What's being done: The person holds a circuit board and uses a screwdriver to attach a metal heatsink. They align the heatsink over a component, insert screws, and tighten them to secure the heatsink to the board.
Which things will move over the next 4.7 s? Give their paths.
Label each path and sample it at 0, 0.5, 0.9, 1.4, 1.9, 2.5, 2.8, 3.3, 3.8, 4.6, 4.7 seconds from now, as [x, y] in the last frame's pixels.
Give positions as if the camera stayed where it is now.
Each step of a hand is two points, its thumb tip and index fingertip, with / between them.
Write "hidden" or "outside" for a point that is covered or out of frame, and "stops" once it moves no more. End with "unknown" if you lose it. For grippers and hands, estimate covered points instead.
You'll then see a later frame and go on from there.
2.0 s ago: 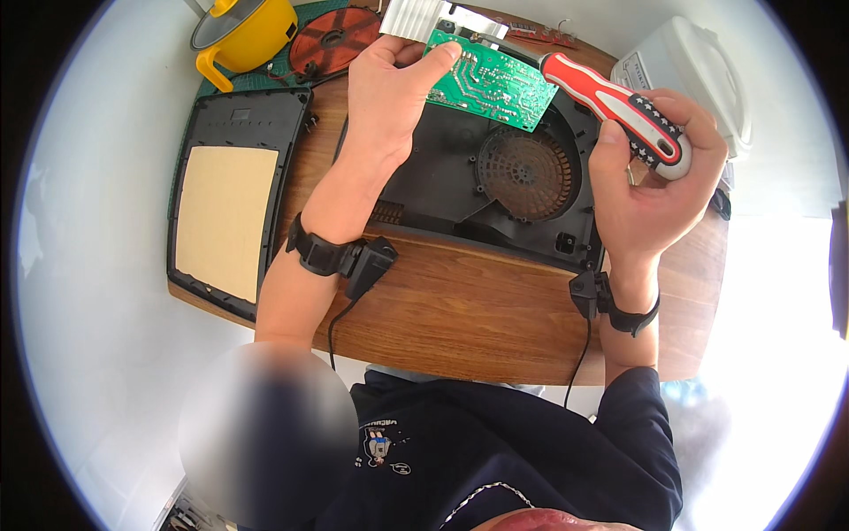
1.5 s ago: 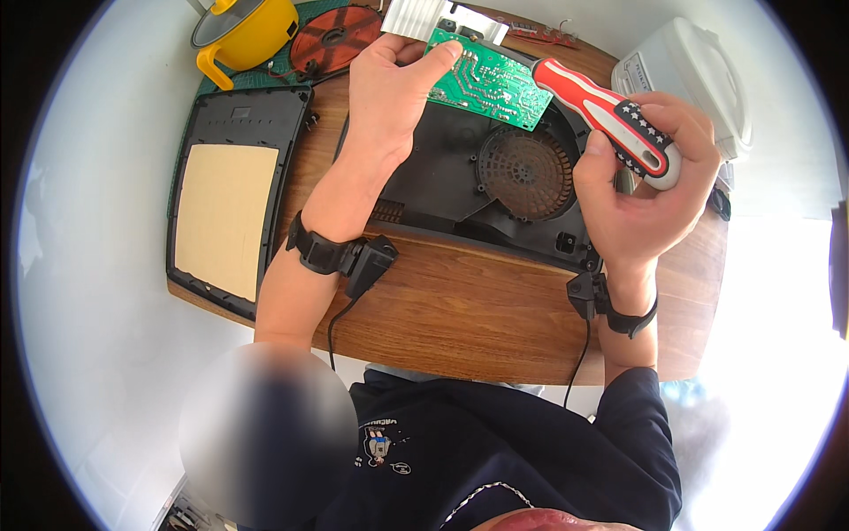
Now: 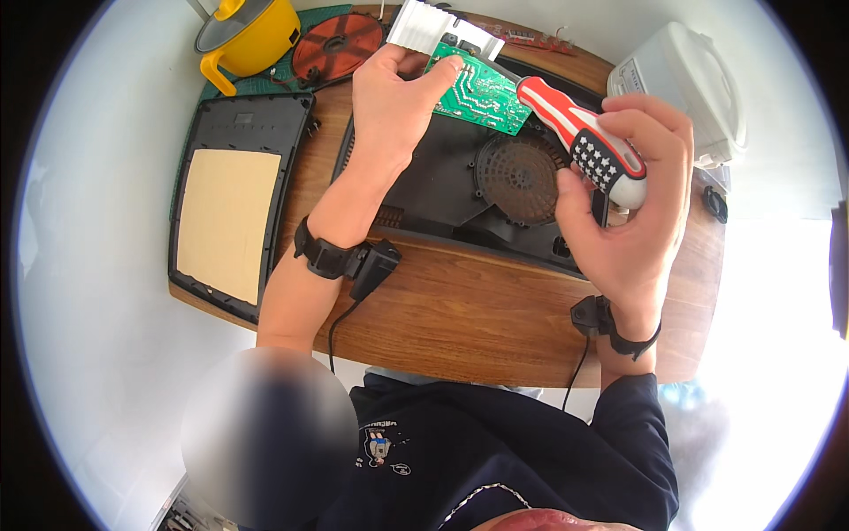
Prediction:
right hand: [563, 162]/[601, 120] [569, 158]/[596, 125] [564, 155]/[611, 103] [562, 157]/[597, 109] [554, 152]/[606, 103] [566, 142]/[614, 94] [576, 147]/[606, 83] [566, 147]/[625, 87] [577, 150]/[615, 88] [576, 143]/[620, 87] [564, 143]/[611, 85]

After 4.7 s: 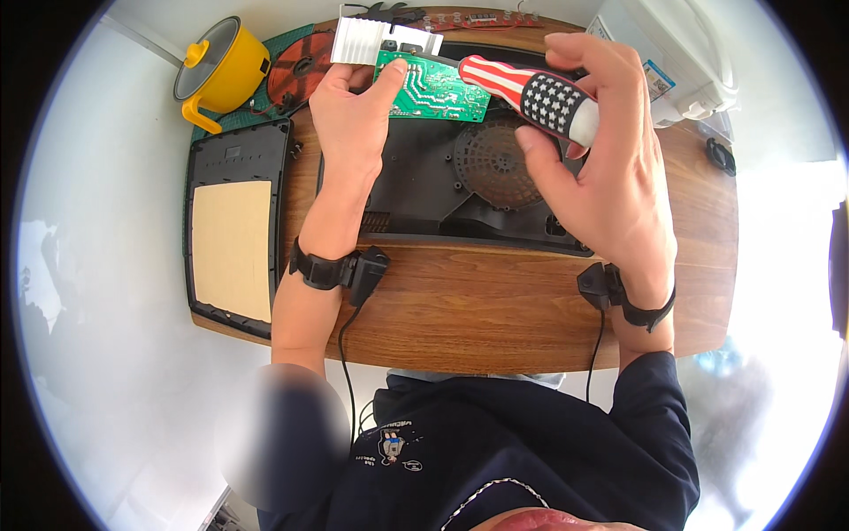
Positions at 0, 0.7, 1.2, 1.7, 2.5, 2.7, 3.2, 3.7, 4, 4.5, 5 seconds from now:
right hand: [514, 117]/[547, 43] [534, 117]/[552, 47] [537, 109]/[560, 45] [538, 109]/[550, 56] [528, 116]/[552, 66] [536, 112]/[550, 68] [515, 121]/[546, 58] [542, 104]/[566, 51] [532, 112]/[568, 50] [556, 113]/[578, 48] [551, 117]/[584, 48]

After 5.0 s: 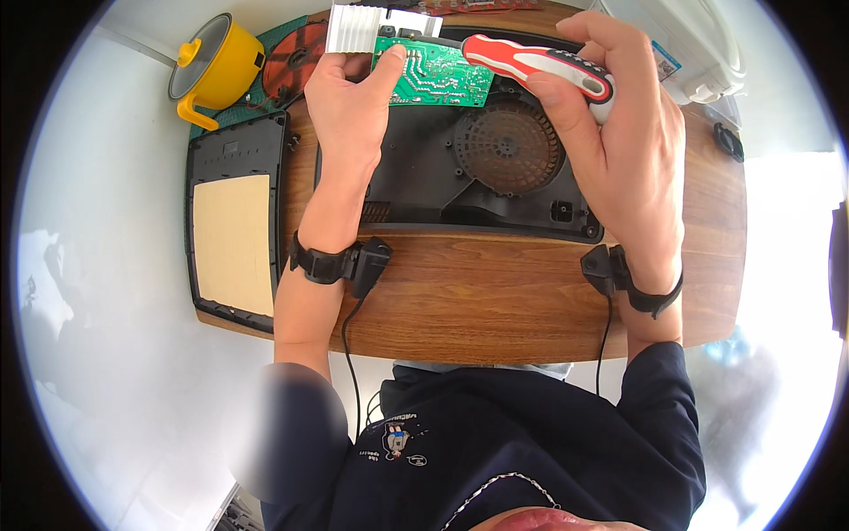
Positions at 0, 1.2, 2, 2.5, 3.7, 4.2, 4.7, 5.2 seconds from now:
green circuit board with metal heatsink: [417, 60] [415, 59] [412, 61] [409, 62] [401, 64] stops
stars-and-stripes screwdriver: [521, 64] [512, 59] [514, 58] [667, 33] [791, 112] [718, 155] [671, 153] [665, 152]
left hand: [403, 53]/[383, 33] [399, 51]/[381, 31] [396, 51]/[379, 31] [329, 37]/[352, 29] [321, 42]/[341, 36] [334, 41]/[342, 32] stops
right hand: [550, 100]/[582, 26] [514, 74]/[557, 43] [523, 64]/[560, 42] [664, 5]/[663, 6] unknown

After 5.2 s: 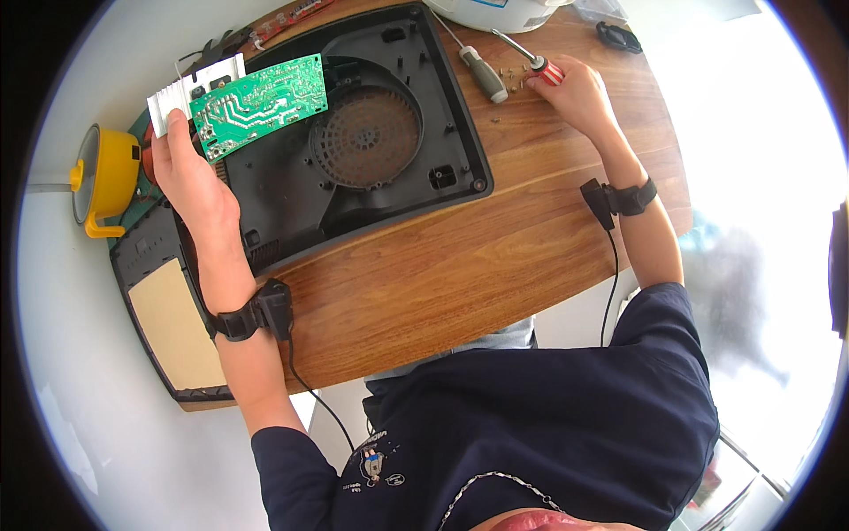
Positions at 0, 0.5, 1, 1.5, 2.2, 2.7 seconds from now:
stars-and-stripes screwdriver: [548, 72] [556, 78] [558, 81] [543, 86] [547, 101] [523, 131]
right hand: [529, 79]/[544, 80] [534, 84]/[549, 88] [538, 84]/[543, 78] [528, 88]/[528, 77] [530, 104]/[528, 92] [518, 124]/[500, 111]

